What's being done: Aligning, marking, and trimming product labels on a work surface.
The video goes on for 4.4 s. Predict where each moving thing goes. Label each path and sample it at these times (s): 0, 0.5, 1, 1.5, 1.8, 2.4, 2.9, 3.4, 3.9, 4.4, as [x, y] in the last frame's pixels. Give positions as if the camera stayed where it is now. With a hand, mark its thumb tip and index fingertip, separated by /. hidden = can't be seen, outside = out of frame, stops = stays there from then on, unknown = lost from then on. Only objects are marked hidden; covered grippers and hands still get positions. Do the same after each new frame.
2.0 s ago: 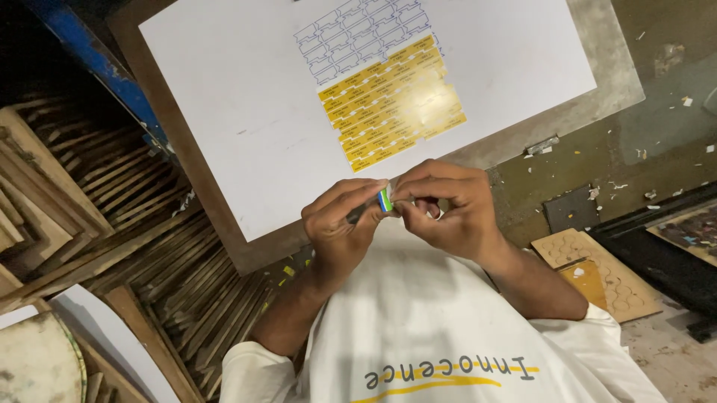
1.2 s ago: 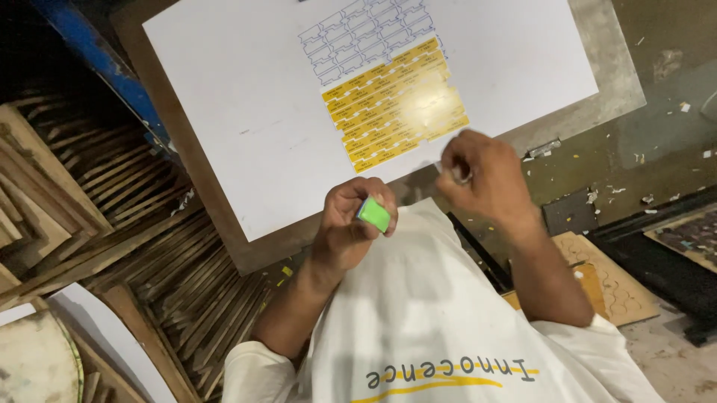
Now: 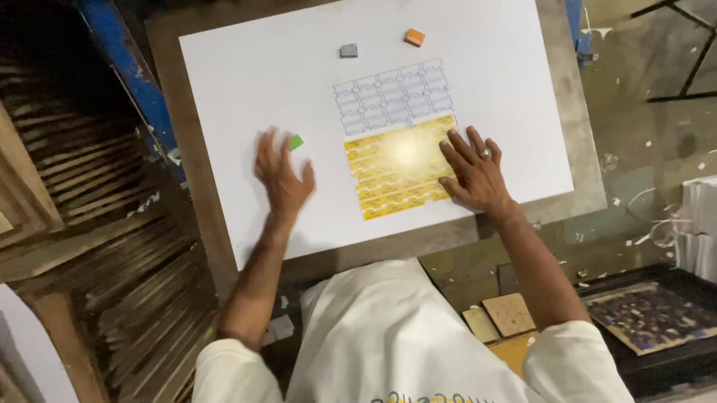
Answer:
yellow price label sheet: [406, 166] [384, 99] [379, 86] [374, 92] [370, 93] [356, 69] [403, 63] [406, 62] [409, 64] [415, 67]
left hand: [315, 167]/[296, 138] [352, 149]/[330, 103] [345, 145]/[327, 98] [344, 145]/[328, 102] [342, 142]/[327, 103] [346, 137]/[333, 103] [351, 147]/[332, 116] [347, 150]/[324, 120] [345, 153]/[323, 117] [344, 151]/[323, 115]
right hand: [442, 177]/[445, 141] [430, 113]/[432, 80] [435, 104]/[432, 73] [436, 107]/[434, 76] [436, 108]/[435, 76] [446, 101]/[442, 65] [451, 102]/[445, 77] stops

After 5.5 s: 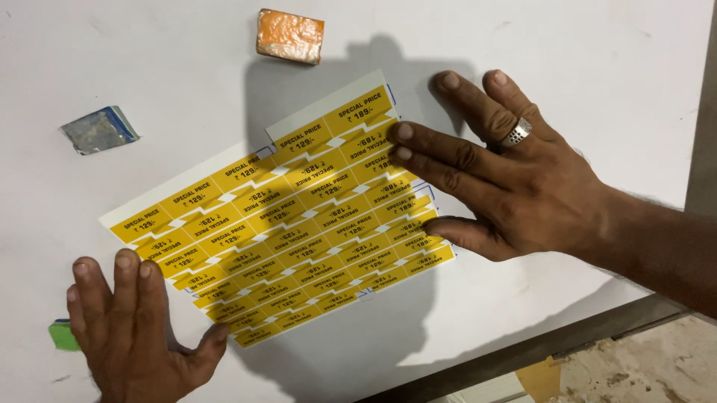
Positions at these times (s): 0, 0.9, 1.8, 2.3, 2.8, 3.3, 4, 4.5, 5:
yellow price label sheet: [294, 218] [292, 219] [294, 233] [325, 215] [333, 212] [318, 217] [351, 201] [353, 201] [292, 239]
left hand: [222, 321]/[146, 265] [221, 322]/[146, 264] [207, 331]/[144, 265] [199, 337]/[147, 266] [193, 342]/[150, 266] [204, 337]/[151, 264] [206, 334]/[154, 260] [207, 335]/[155, 261] [202, 339]/[160, 266]
right hand: [423, 227]/[399, 148] [424, 227]/[399, 149] [443, 224]/[416, 219] [486, 200]/[470, 145] [501, 186]/[469, 180] [480, 207]/[461, 158] [517, 210]/[486, 171] [521, 206]/[495, 155] [435, 224]/[438, 146]

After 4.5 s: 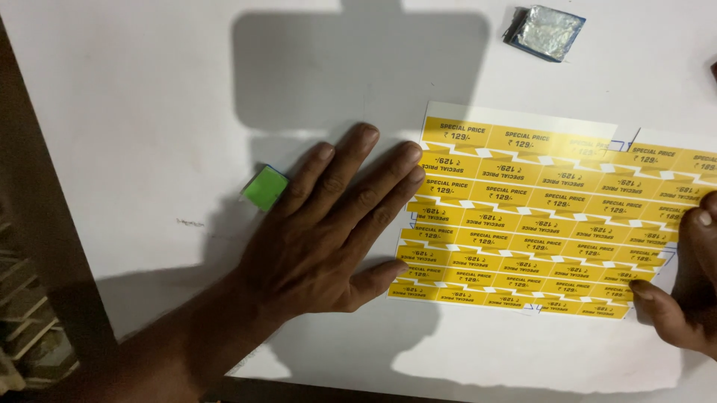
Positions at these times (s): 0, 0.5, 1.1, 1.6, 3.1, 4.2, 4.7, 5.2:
yellow price label sheet: [550, 216] [534, 222] [523, 216] [532, 212] [534, 216] [531, 215] [527, 212] [524, 209]
left hand: [409, 265]/[409, 168] [405, 267]/[399, 174] [388, 267]/[366, 173] [393, 265]/[377, 172] [392, 262]/[380, 176] [392, 264]/[380, 178] [395, 262]/[381, 175] [383, 266]/[365, 176]
right hand: [636, 296]/[639, 243] [649, 278]/[702, 218] [632, 291]/[671, 219] [633, 286]/[672, 217] [637, 284]/[673, 219] [633, 286]/[671, 221] [629, 284]/[666, 225] [636, 283]/[672, 220]

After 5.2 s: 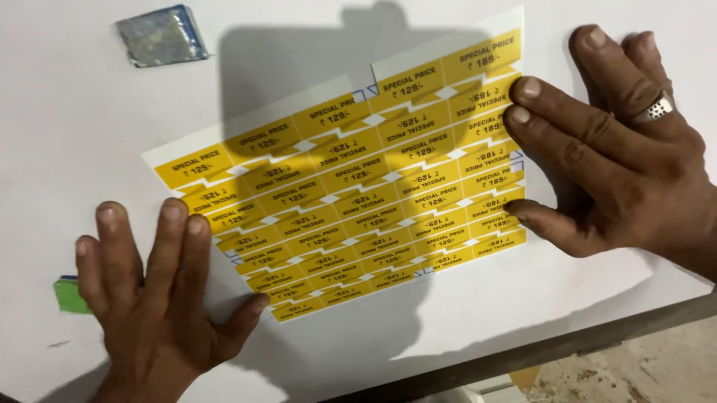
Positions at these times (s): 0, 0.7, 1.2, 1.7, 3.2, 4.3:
right hand: [515, 200]/[526, 114] [517, 204]/[529, 115] [516, 205]/[527, 120] [518, 198]/[523, 111] [527, 195]/[518, 104] [527, 191]/[512, 107]

